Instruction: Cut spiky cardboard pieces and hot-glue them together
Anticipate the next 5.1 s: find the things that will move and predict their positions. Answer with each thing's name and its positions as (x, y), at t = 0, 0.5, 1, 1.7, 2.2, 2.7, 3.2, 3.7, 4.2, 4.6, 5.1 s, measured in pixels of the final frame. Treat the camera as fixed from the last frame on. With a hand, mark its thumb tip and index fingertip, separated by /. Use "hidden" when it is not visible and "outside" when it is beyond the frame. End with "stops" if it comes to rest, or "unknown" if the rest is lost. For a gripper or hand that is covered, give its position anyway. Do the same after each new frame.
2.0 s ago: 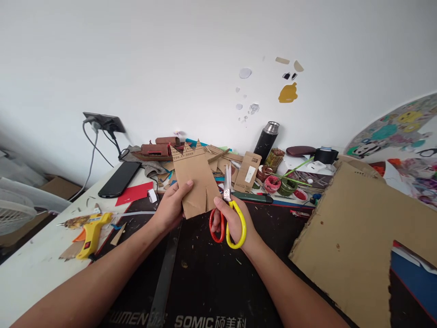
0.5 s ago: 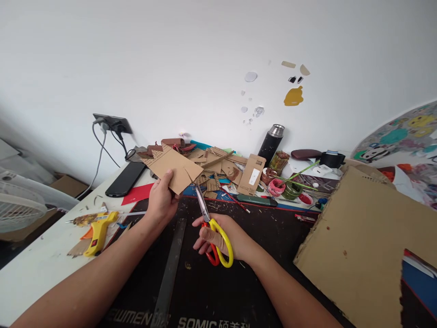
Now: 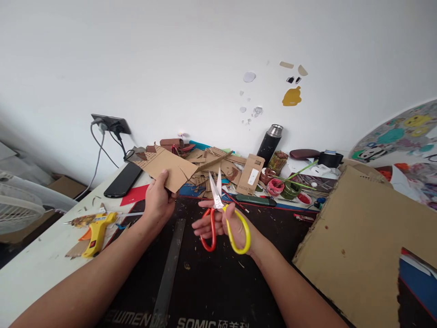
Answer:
spiky crown-shaped cardboard piece: (170, 169) (171, 168) (182, 171) (188, 174) (191, 176) (194, 178) stops
red and yellow handled scissors: (220, 209) (211, 216) (210, 217) (212, 213) (214, 215) (216, 215) stops
left hand: (168, 170)/(166, 176) (170, 168)/(166, 175) (183, 172)/(183, 175) (190, 178)/(187, 181) (194, 179)/(189, 188) (197, 181)/(192, 190) (199, 182)/(194, 192) (197, 182)/(194, 191) (198, 182)/(195, 190) (198, 182)/(195, 192) (201, 183)/(197, 194)
right hand: (229, 204)/(198, 206) (207, 209)/(196, 220) (204, 214)/(196, 226) (205, 209)/(198, 223) (203, 210)/(202, 225) (205, 208)/(206, 225) (205, 210)/(205, 224) (205, 210)/(212, 229) (203, 212)/(209, 225) (204, 211)/(208, 223) (200, 213)/(206, 223)

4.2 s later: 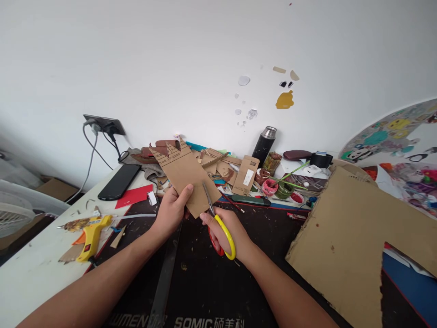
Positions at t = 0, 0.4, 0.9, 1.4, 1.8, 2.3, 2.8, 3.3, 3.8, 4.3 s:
right hand: (199, 213)/(205, 225) (200, 212)/(205, 224) (196, 215)/(202, 224) (199, 210)/(199, 223) (202, 211)/(200, 223) (199, 210)/(206, 227) (198, 212)/(206, 227) (201, 210)/(200, 223) stops

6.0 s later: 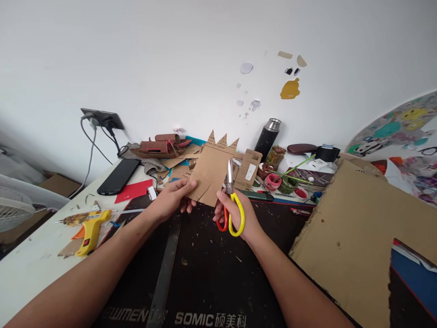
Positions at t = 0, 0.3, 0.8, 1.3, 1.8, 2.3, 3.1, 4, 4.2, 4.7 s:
spiky crown-shaped cardboard piece: (211, 173) (177, 147) (177, 149) (178, 151) (188, 154) (190, 155) (190, 154) (193, 156) stops
red and yellow handled scissors: (230, 195) (222, 198) (214, 206) (211, 212) (210, 215) stops
left hand: (199, 182)/(194, 193) (174, 162)/(170, 176) (164, 158)/(163, 173) (167, 160)/(167, 172) (173, 166)/(169, 180) (176, 168)/(173, 185) (177, 168)/(172, 186) (180, 167)/(175, 185) stops
right hand: (217, 188)/(218, 196) (218, 192)/(206, 198) (213, 208)/(198, 205) (198, 210)/(198, 217) (196, 213)/(197, 219) (196, 213)/(197, 219) (195, 213)/(197, 221) (193, 214)/(199, 224) stops

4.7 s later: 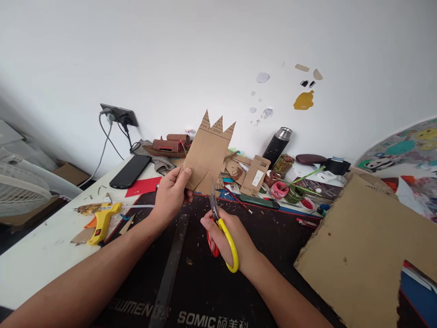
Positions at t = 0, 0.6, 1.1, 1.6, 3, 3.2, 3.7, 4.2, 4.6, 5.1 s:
red and yellow handled scissors: (216, 220) (218, 218) (217, 220) (217, 219) (219, 215) (219, 215) (219, 213) stops
right hand: (200, 217)/(204, 225) (201, 216)/(205, 225) (197, 219)/(205, 226) (198, 218)/(204, 226) (208, 212)/(212, 223) (206, 212)/(212, 223) (199, 220)/(207, 214) (203, 213)/(208, 215) (207, 210)/(211, 219) (209, 208)/(216, 222)

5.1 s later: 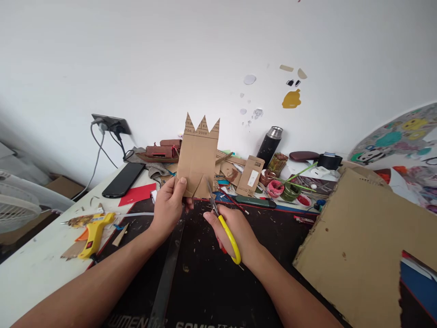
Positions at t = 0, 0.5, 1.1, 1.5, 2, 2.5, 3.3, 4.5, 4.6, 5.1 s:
right hand: (204, 212)/(212, 226) (205, 212)/(211, 225) (208, 212)/(214, 225) (202, 215)/(209, 222) (192, 233)/(204, 218) (197, 219)/(206, 224) (203, 215)/(210, 224) (197, 217)/(202, 218) (197, 216)/(204, 221) (203, 212)/(210, 225)

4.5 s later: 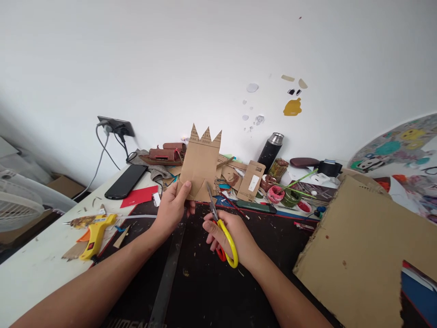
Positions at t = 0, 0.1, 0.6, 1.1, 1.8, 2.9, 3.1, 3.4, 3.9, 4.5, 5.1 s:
right hand: (198, 221)/(203, 222) (199, 219)/(204, 224) (204, 216)/(210, 228) (206, 217)/(211, 229) (194, 235)/(202, 222) (199, 221)/(208, 229) (201, 221)/(209, 230) (202, 220)/(209, 229) (203, 217)/(209, 229) (202, 219)/(209, 229) (193, 235)/(203, 222)

